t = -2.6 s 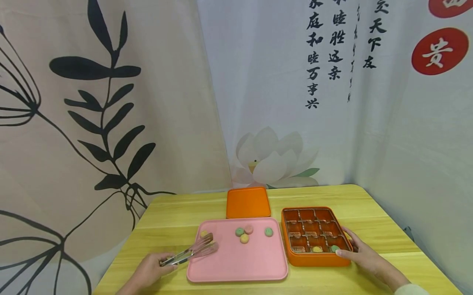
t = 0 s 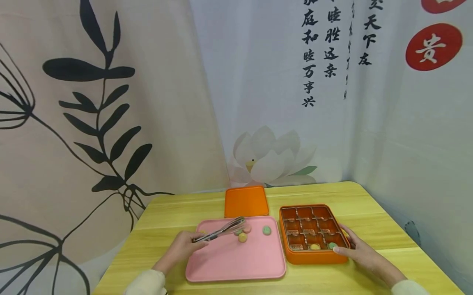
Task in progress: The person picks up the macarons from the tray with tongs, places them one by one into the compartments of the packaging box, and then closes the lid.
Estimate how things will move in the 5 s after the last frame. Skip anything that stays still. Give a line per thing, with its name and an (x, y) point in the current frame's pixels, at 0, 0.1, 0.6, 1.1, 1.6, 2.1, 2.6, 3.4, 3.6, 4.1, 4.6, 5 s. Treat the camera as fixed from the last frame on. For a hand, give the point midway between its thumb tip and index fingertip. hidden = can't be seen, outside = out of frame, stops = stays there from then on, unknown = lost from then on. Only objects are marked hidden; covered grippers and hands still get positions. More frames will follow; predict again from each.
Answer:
metal tongs: (219, 232) (223, 229) (249, 222) (270, 222) (270, 223) (255, 222) (226, 223) (182, 227) (178, 232) (178, 241) (180, 243) (183, 245)
yellow macaron: (239, 225) (244, 223) (269, 216) (290, 218) (291, 231) stops
left hand: (205, 240) (209, 239) (234, 229) (253, 231) (253, 231) (240, 228) (213, 230) (169, 235) (165, 241) (162, 250) (165, 252) (168, 253)

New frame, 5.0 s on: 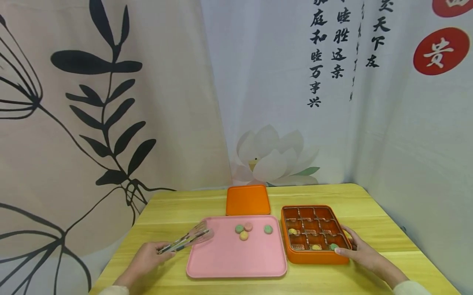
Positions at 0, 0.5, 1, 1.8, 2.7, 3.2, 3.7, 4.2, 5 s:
metal tongs: (185, 241) (185, 242) (185, 245) (186, 246) (187, 242) (202, 231) (238, 221) (274, 218) (282, 219)
yellow macaron: (203, 232) (203, 232) (204, 234) (206, 236) (208, 231) (223, 221) (258, 213) (295, 215) (309, 232)
left hand: (170, 249) (171, 250) (171, 254) (170, 255) (173, 251) (190, 240) (223, 230) (257, 226) (265, 226)

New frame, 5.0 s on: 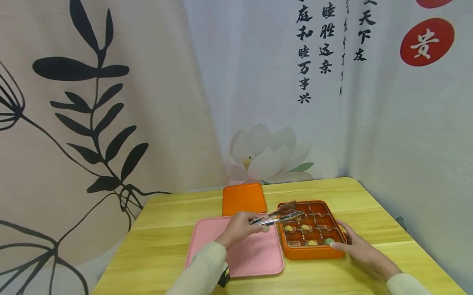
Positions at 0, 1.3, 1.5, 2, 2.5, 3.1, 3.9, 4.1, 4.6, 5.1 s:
metal tongs: (277, 217) (226, 222) (221, 225) (216, 229) (211, 231) (207, 234) (211, 234) stops
left hand: (260, 224) (209, 229) (205, 233) (200, 237) (195, 239) (193, 240) (197, 241) stops

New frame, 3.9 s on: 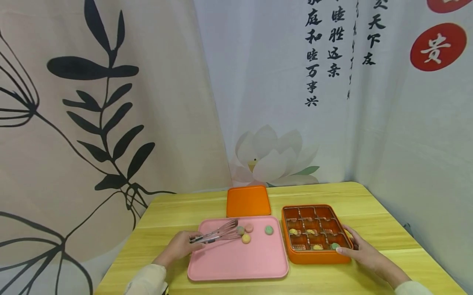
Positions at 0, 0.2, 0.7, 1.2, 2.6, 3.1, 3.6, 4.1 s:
metal tongs: (215, 235) (215, 235) (216, 235) (217, 236) (213, 233) (214, 231) (221, 226) (236, 220)
green macaron: (240, 230) (240, 230) (240, 230) (240, 230) (235, 227) (235, 223) (241, 218) (258, 213)
left hand: (201, 242) (202, 241) (202, 241) (203, 243) (199, 243) (200, 239) (207, 233) (223, 225)

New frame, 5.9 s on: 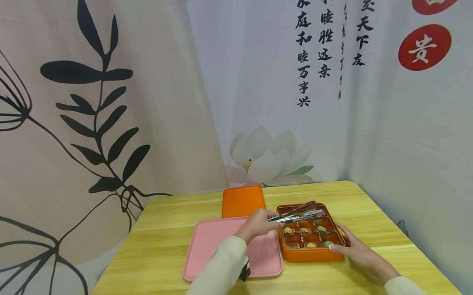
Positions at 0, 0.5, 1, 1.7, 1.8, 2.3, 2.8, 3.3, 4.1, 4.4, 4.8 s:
metal tongs: (296, 216) (284, 214) (268, 215) (245, 222) (242, 223) (229, 234) (217, 239) (214, 243) stops
left hand: (278, 222) (266, 221) (248, 222) (228, 229) (226, 230) (214, 239) (202, 243) (199, 248) (201, 251) stops

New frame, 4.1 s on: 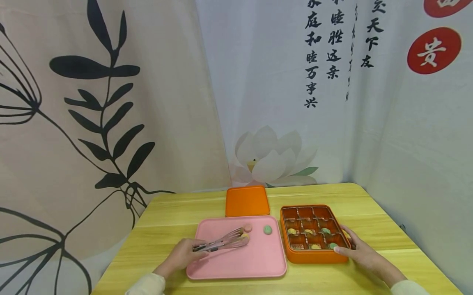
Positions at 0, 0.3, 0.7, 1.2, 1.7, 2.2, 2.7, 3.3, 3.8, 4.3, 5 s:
metal tongs: (220, 243) (220, 243) (220, 243) (220, 244) (222, 242) (223, 239) (229, 233) (222, 235) stops
left hand: (206, 250) (205, 250) (206, 249) (206, 250) (206, 249) (208, 247) (214, 240) (208, 241) stops

